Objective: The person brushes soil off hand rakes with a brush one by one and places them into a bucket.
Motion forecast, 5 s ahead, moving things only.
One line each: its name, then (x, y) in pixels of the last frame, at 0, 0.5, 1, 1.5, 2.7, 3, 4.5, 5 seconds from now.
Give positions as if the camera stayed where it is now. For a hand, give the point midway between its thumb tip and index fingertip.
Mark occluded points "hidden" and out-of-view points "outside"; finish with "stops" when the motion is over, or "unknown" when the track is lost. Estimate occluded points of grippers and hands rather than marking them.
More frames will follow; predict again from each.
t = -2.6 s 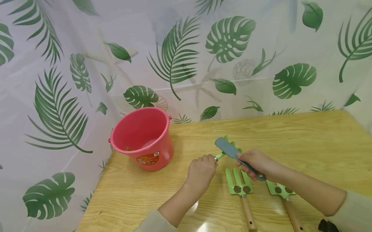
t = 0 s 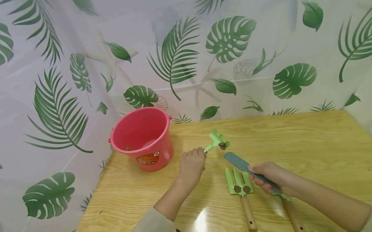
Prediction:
gray-blue brush: (251, 171) (255, 170) (249, 164) (244, 160) (239, 156) (239, 158) (257, 168) (262, 166)
small green hand rake: (206, 151) (204, 150) (209, 151) (209, 151) (212, 152) (210, 153) (197, 141) (190, 134)
left hand: (207, 152) (206, 152) (209, 153) (210, 154) (212, 155) (211, 155) (200, 143) (194, 138)
right hand: (250, 169) (253, 168) (249, 163) (245, 159) (239, 156) (240, 157) (256, 166) (260, 164)

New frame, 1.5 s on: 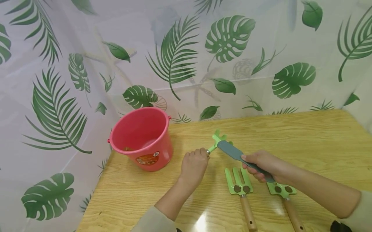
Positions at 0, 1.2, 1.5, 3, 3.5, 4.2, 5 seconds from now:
gray-blue brush: (244, 160) (239, 156) (239, 157) (257, 168) (262, 165) (268, 164) (273, 161)
small green hand rake: (209, 151) (211, 152) (210, 152) (196, 141) (190, 134) (173, 128) (143, 130)
left hand: (210, 154) (211, 155) (211, 154) (200, 143) (193, 138) (180, 132) (152, 135)
right hand: (244, 159) (239, 156) (239, 156) (255, 166) (260, 164) (267, 163) (271, 161)

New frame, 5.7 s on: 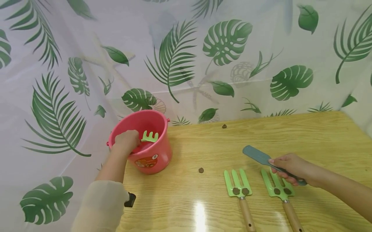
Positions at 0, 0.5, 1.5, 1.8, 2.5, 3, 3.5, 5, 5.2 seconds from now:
gray-blue brush: (273, 164) (274, 164) (277, 162) (278, 161) (279, 159) stops
left hand: (148, 144) (154, 144) (155, 136) (155, 132) (174, 138) (193, 156) (212, 170) (238, 201) (241, 202)
right hand: (270, 163) (271, 163) (274, 161) (275, 159) (275, 158) (277, 157) stops

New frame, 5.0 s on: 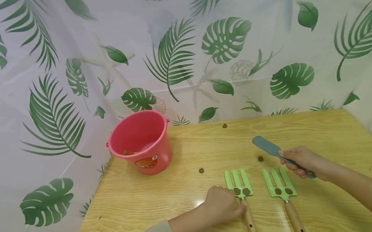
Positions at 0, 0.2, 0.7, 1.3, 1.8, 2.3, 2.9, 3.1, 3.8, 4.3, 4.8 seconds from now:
gray-blue brush: (282, 155) (281, 157) (282, 157) (284, 157) (283, 156) (278, 155) (266, 157) (262, 156) (254, 158) (252, 161) (252, 163)
green hand fork with wooden handle: (244, 201) (244, 201) (242, 201) (228, 192) (225, 186) (223, 175) (225, 170) (226, 169) (227, 163) (225, 160) (222, 159)
left hand: (237, 200) (240, 202) (241, 202) (221, 190) (219, 183) (221, 175) (223, 171) (224, 170) (226, 163) (223, 160) (221, 159)
right hand: (279, 155) (279, 155) (278, 155) (280, 156) (279, 155) (275, 154) (264, 156) (260, 156) (254, 157) (253, 161) (253, 163)

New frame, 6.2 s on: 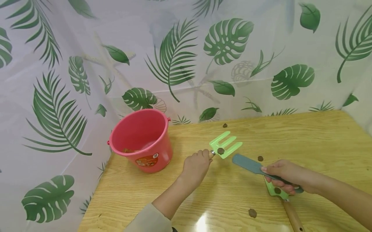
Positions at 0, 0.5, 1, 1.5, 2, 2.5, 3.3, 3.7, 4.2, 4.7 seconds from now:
gray-blue brush: (266, 171) (267, 164) (268, 158) (265, 156) (262, 157) (257, 158) (252, 161) (251, 166) (255, 171) (257, 181)
green hand fork with wooden handle: (211, 155) (212, 157) (214, 160) (217, 163) (220, 164) (221, 163) (222, 162) (220, 162) (220, 161) (213, 157)
left hand: (212, 156) (213, 158) (215, 160) (216, 163) (219, 164) (220, 163) (221, 162) (219, 161) (218, 162) (214, 158)
right hand: (266, 171) (267, 163) (267, 158) (263, 156) (260, 156) (256, 158) (252, 161) (252, 165) (257, 169) (258, 179)

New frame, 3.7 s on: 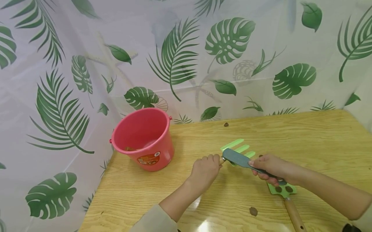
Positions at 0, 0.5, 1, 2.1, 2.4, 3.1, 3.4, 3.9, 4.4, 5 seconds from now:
gray-blue brush: (252, 165) (257, 170) (258, 180) (264, 178) (265, 178) (269, 177) (270, 177) stops
green hand fork with wooden handle: (221, 160) (221, 160) (214, 155) (206, 147) (198, 143) (174, 139) (169, 136) (148, 129) (137, 130) (136, 139)
left hand: (221, 160) (219, 160) (215, 157) (208, 149) (200, 144) (180, 141) (173, 141) (157, 135) (148, 136) (147, 140)
right hand: (253, 164) (258, 168) (260, 177) (264, 176) (266, 176) (270, 176) (270, 175) stops

